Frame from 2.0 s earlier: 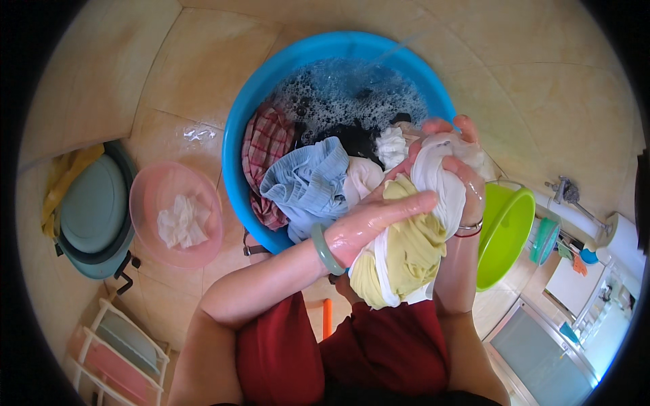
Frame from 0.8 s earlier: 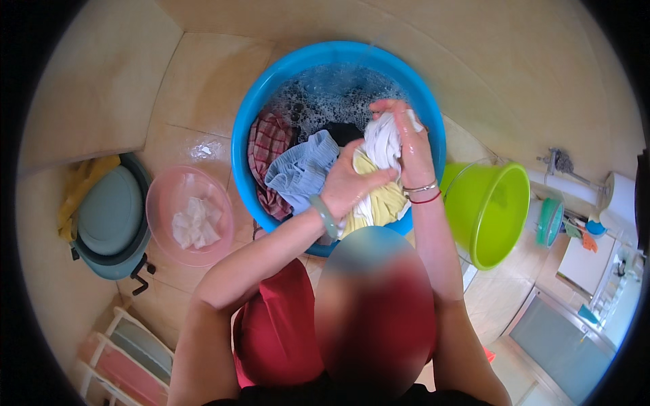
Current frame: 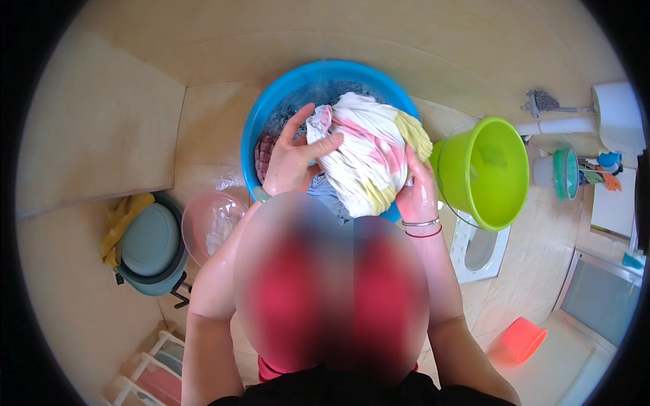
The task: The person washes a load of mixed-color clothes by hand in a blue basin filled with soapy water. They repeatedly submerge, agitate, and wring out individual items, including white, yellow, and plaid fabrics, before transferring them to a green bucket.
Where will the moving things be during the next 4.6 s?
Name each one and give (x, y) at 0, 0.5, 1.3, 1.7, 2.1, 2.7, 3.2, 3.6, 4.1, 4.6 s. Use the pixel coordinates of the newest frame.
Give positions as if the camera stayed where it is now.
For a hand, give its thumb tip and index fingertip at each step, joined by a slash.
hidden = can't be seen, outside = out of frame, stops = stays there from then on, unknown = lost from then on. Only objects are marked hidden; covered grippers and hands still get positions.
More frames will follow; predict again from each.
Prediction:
yellow and white shirt: (366, 152) (419, 162) (513, 184) (488, 181) (481, 170) (481, 170) (481, 170) hidden hidden hidden
white garment: (327, 123) (327, 123) (327, 123) (327, 123) (327, 123) (382, 154) (406, 139) (369, 87) (320, 106) (317, 108)
left hand: (337, 134)/(315, 107) (399, 146)/(401, 136) (509, 166)/(516, 139) (493, 165)/(486, 145) (434, 131)/(431, 122) (369, 160)/(365, 133) (372, 160)/(363, 114) (313, 94)/(307, 81) (314, 122)/(297, 100) (318, 115)/(309, 106)
right hand: (411, 150)/(401, 132) (456, 166)/(443, 148) (522, 212)/(514, 189) (495, 197)/(489, 182) (462, 173)/(457, 163) (382, 163)/(391, 156) (450, 108)/(441, 100) (447, 43)/(435, 41) (333, 119)/(338, 85) (335, 118)/(333, 109)

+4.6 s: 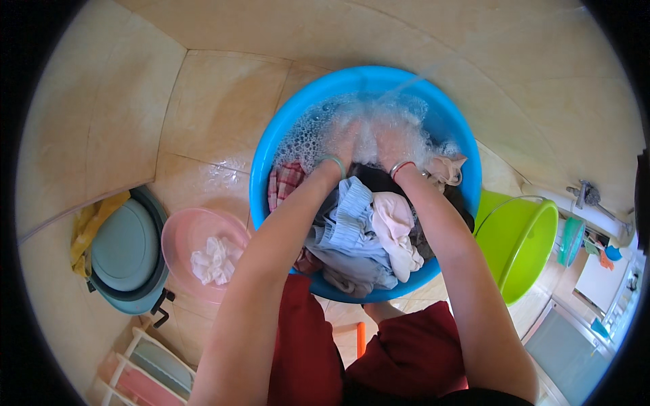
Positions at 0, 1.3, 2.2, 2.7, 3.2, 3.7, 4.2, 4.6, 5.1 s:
white garment: (368, 127) (374, 171) (356, 131) (367, 159) (381, 162) (371, 157) (387, 153) (407, 160) (387, 152)
light blue shorts: (348, 228) (348, 228) (348, 228) (348, 228) (348, 228) (364, 231) (362, 231) stops
left hand: (358, 129)/(347, 111) (367, 130)/(388, 127) (354, 140)/(347, 128) (350, 108)/(380, 109) (383, 143)/(390, 132) (356, 150)/(360, 137) (371, 154)/(346, 116) (391, 143)/(389, 129) (339, 141)/(353, 136)
right hand: (376, 137)/(376, 123) (354, 191)/(364, 166) (366, 132)/(380, 114) (361, 215)/(353, 194) (344, 190)/(352, 171) (391, 135)/(393, 130) (384, 207)/(404, 174) (401, 168)/(414, 150) (391, 155)/(395, 141)

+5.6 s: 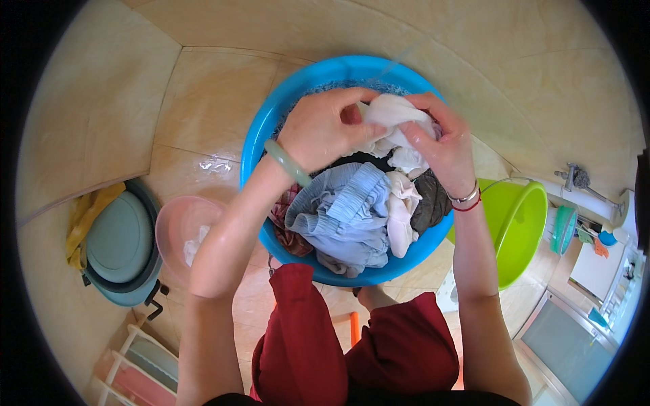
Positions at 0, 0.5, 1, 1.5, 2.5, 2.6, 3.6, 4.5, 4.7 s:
white garment: (394, 129) (370, 119) (368, 127) (362, 119) (344, 118) (347, 118) (335, 111) (417, 123) (443, 145)
left hand: (362, 119)/(360, 95) (322, 87)/(323, 88) (309, 125)/(322, 106) (333, 134)/(349, 112) (304, 119)/(317, 107) (302, 117)/(316, 105) (335, 152)/(333, 144) (374, 115)/(384, 130) (363, 98)/(408, 100)
right hand: (404, 125)/(404, 104) (451, 130)/(456, 117) (422, 125)/(424, 111) (357, 124)/(358, 110) (392, 122)/(378, 100) (395, 123)/(380, 100) (348, 146)/(350, 129) (468, 127)/(489, 124) (521, 208)/(547, 203)

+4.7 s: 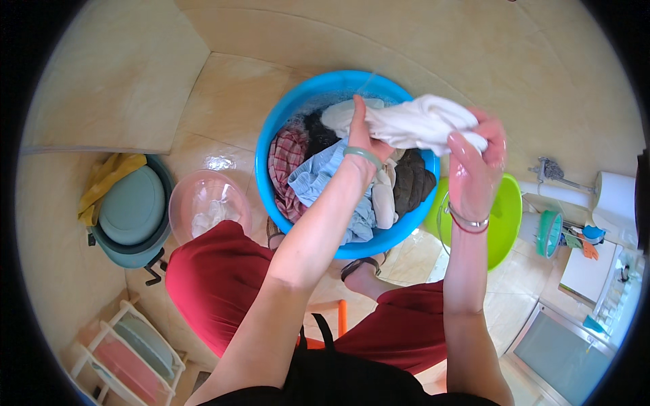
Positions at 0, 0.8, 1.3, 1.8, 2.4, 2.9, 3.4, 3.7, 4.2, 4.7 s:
white garment: (406, 122) (373, 157) (378, 157) (395, 158) (398, 176) (383, 152) (380, 195) (376, 188) (387, 190) (400, 185)
left hand: (355, 97)/(390, 102) (373, 146)/(394, 156) (376, 150)/(392, 150) (369, 155)/(404, 147) (416, 200)/(414, 197) (399, 202)/(393, 183) (386, 143)/(396, 144) (394, 153)/(407, 157) (415, 160)/(389, 139) (430, 157)/(425, 141)
right hand: (450, 140)/(472, 138) (366, 121)/(368, 114) (402, 118)/(391, 119) (435, 161)/(397, 117) (401, 149)/(381, 151) (368, 154)/(377, 148) (373, 186)/(387, 168) (417, 154)/(393, 145) (411, 135)/(410, 110) (463, 130)/(431, 103)

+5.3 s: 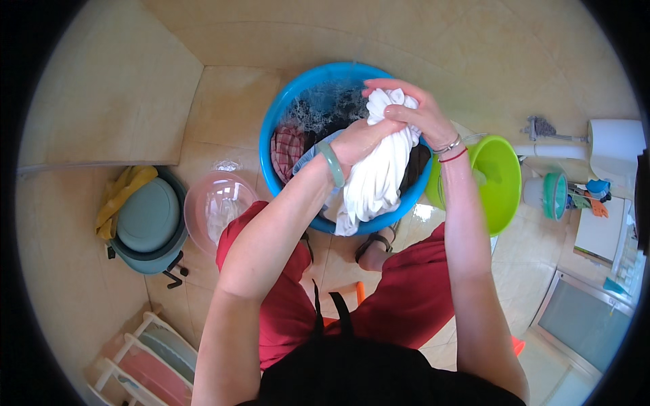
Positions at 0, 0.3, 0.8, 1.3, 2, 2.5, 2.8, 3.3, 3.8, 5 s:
white garment: (380, 160) (380, 154) (360, 141) (362, 126) (373, 119) (468, 162) (499, 188) (484, 198) (477, 191) hidden
small pale pink garment: (389, 189) (389, 189) (389, 189) (389, 189) (389, 189) (389, 189) (389, 189) (389, 189) (390, 171) (334, 100)
left hand: (404, 120)/(409, 130) (412, 146)/(404, 122) (396, 139)/(377, 117) (380, 135)/(359, 114) (360, 83)/(385, 78) (484, 161)/(476, 134) (512, 182)/(512, 172) (498, 194)/(505, 180) (391, 140)/(385, 125) (326, 123)/(326, 96)
right hand: (385, 110)/(371, 84) (371, 105)/(367, 95) (373, 88)/(377, 94) (372, 87)/(366, 90) (424, 151)/(388, 150) (494, 184)/(498, 155) (520, 197)/(513, 190) (509, 204)/(504, 202) (407, 164)/(408, 161) (338, 115)/(341, 91)

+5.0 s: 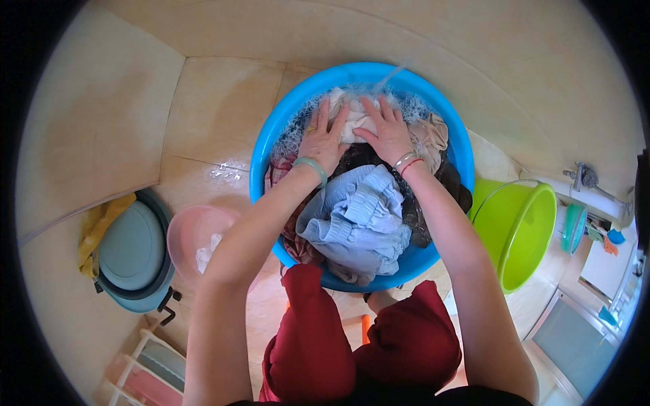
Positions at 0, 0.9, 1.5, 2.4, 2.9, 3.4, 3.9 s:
small pale pink garment: (356, 117) (365, 136) (377, 146) (355, 124) (367, 134) (365, 136) (356, 127)
left hand: (342, 142)/(344, 106) (360, 98)/(373, 94) (365, 107)/(366, 122) (340, 110)/(342, 107) (373, 104)/(377, 94) (353, 108)/(358, 117) (343, 110)/(337, 103)
right hand: (359, 131)/(364, 100) (334, 180)/(339, 158) (360, 136)/(366, 137) (366, 121)/(368, 118) (328, 178)/(337, 164) (364, 113)/(371, 121) (370, 125)/(378, 125)

